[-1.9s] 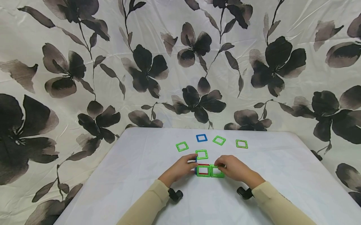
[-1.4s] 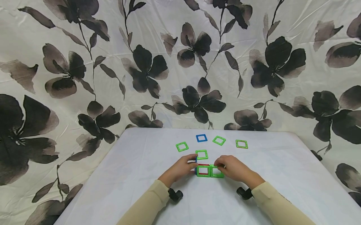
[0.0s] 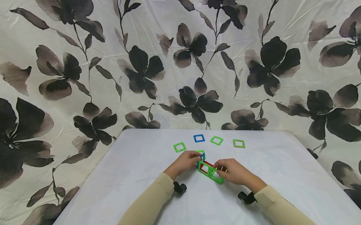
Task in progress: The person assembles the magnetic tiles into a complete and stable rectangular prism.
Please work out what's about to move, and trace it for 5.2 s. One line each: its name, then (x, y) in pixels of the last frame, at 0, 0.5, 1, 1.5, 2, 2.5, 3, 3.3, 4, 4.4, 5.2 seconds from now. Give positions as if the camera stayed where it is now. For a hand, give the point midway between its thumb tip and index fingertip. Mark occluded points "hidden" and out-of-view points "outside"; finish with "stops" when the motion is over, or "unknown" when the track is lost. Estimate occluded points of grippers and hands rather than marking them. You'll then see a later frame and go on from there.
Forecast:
right hand: (209, 169) (203, 172) (199, 170) (199, 170) (200, 169) (202, 167) (208, 163) (214, 157) (221, 150) (227, 148) (232, 150)

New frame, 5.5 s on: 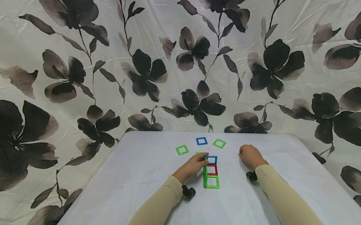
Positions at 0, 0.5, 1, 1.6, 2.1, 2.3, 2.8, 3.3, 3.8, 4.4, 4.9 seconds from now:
green and red square magnetic tile: (241, 153) (238, 153) (233, 156) (229, 162) (224, 167) (222, 167) (219, 168) stops
right hand: (235, 155) (230, 154) (224, 155) (219, 158) (215, 159) (214, 159) (212, 159) stops

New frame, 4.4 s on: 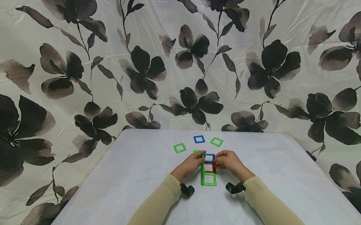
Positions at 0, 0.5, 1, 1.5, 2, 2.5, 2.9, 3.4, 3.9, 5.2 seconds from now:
right hand: (209, 157) (209, 157) (209, 157) (210, 157) (210, 157) (212, 153) (212, 149) (210, 146) (210, 145) (213, 152)

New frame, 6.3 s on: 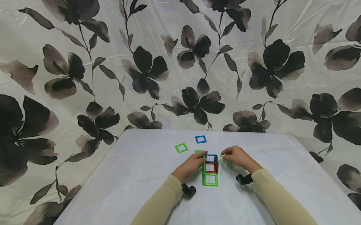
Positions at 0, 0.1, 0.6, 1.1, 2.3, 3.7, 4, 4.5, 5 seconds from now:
green square magnetic tile: (226, 160) (226, 162) (226, 168) (226, 168) (222, 173) (221, 170) stops
right hand: (216, 156) (216, 157) (217, 161) (218, 161) (215, 165) (215, 162) stops

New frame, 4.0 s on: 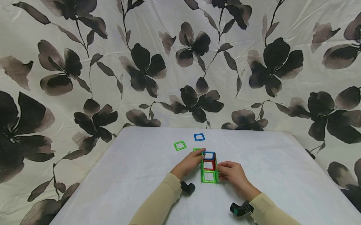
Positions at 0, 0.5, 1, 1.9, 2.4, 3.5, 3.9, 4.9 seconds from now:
green, red and blue magnetic tile assembly: (209, 168) (209, 167) (209, 167) (210, 167) (210, 167) (211, 167) (214, 166) (217, 166)
green and red square magnetic tile: (215, 161) (215, 161) (215, 161) (217, 162) (218, 163) (221, 166) (223, 166) (224, 169)
right hand: (211, 165) (211, 164) (212, 163) (208, 150) (206, 150) (211, 151) (215, 151) (222, 155)

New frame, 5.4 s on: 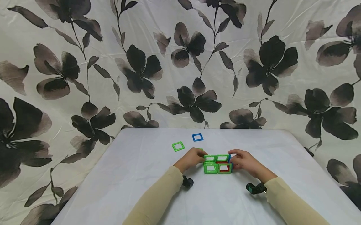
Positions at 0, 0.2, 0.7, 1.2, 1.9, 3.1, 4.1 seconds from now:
green square magnetic tile: (197, 152) (197, 152) (197, 152) (197, 152) (200, 152) (197, 153) (198, 159)
left hand: (201, 157) (202, 157) (201, 156) (195, 150) (196, 152) (192, 153) (195, 157)

